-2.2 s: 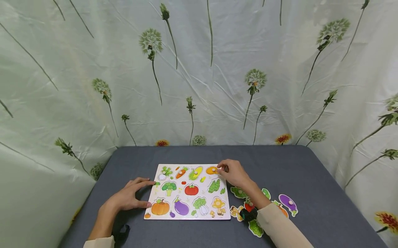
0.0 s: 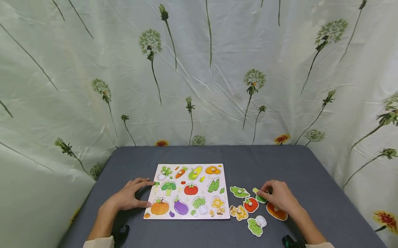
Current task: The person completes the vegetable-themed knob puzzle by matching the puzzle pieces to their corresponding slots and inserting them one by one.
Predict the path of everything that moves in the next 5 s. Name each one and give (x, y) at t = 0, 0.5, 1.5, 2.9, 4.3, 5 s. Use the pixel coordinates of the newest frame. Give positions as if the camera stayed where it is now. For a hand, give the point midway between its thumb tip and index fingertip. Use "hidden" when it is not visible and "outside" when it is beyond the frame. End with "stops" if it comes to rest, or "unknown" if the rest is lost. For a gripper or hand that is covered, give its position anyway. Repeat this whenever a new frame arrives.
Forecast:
green broccoli puzzle piece: (261, 196) (261, 195) (247, 183) (200, 175) (169, 186) (167, 188)
right hand: (259, 196) (261, 198) (247, 185) (198, 176) (168, 185) (163, 189)

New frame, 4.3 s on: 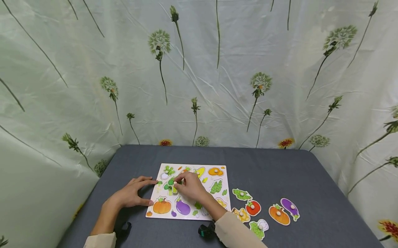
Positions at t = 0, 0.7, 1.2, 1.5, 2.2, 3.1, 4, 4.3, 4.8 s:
right hand: (171, 184) (167, 188) (167, 187) (168, 186) (187, 181) (214, 180) (246, 187) (251, 193) (249, 205)

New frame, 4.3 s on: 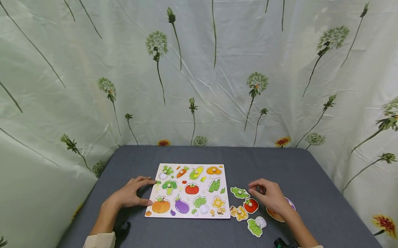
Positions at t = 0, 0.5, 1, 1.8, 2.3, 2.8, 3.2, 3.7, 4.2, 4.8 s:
red tomato puzzle piece: (251, 205) (251, 205) (250, 206) (244, 190) (231, 185) (221, 182) (212, 180) (203, 181) (196, 183) (191, 188)
right hand: (248, 191) (247, 203) (248, 208) (243, 193) (229, 188) (219, 184) (211, 182) (201, 182) (194, 184) (188, 188)

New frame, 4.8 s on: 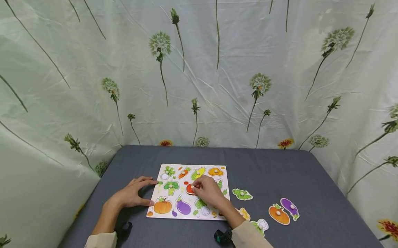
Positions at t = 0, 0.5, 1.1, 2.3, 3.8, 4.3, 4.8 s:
right hand: (190, 189) (190, 190) (190, 191) (198, 186) (237, 187) (241, 191) (240, 197)

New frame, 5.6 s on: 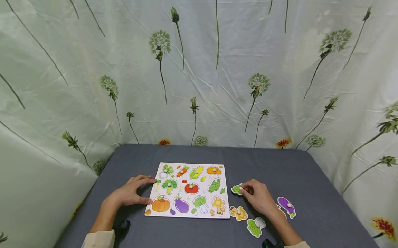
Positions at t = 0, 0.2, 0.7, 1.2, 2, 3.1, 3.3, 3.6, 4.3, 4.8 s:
green pea pod puzzle piece: (239, 189) (238, 188) (232, 182) (222, 179) (215, 185) stops
right hand: (239, 192) (238, 190) (231, 184) (222, 181) (214, 186) (213, 187) (213, 187) (216, 185) (236, 192) (258, 201)

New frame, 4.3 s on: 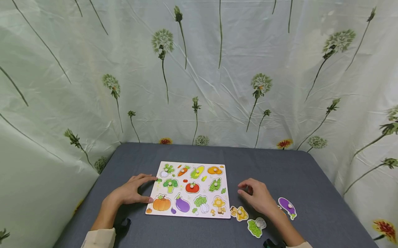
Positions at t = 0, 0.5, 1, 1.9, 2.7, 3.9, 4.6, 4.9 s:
orange pumpkin puzzle piece: (278, 214) (278, 214) (278, 214) (275, 213) (267, 206) (239, 196) (217, 199) (210, 194)
right hand: (237, 192) (259, 201) (270, 209) (276, 216) (267, 209) (237, 200) (215, 201) (207, 197)

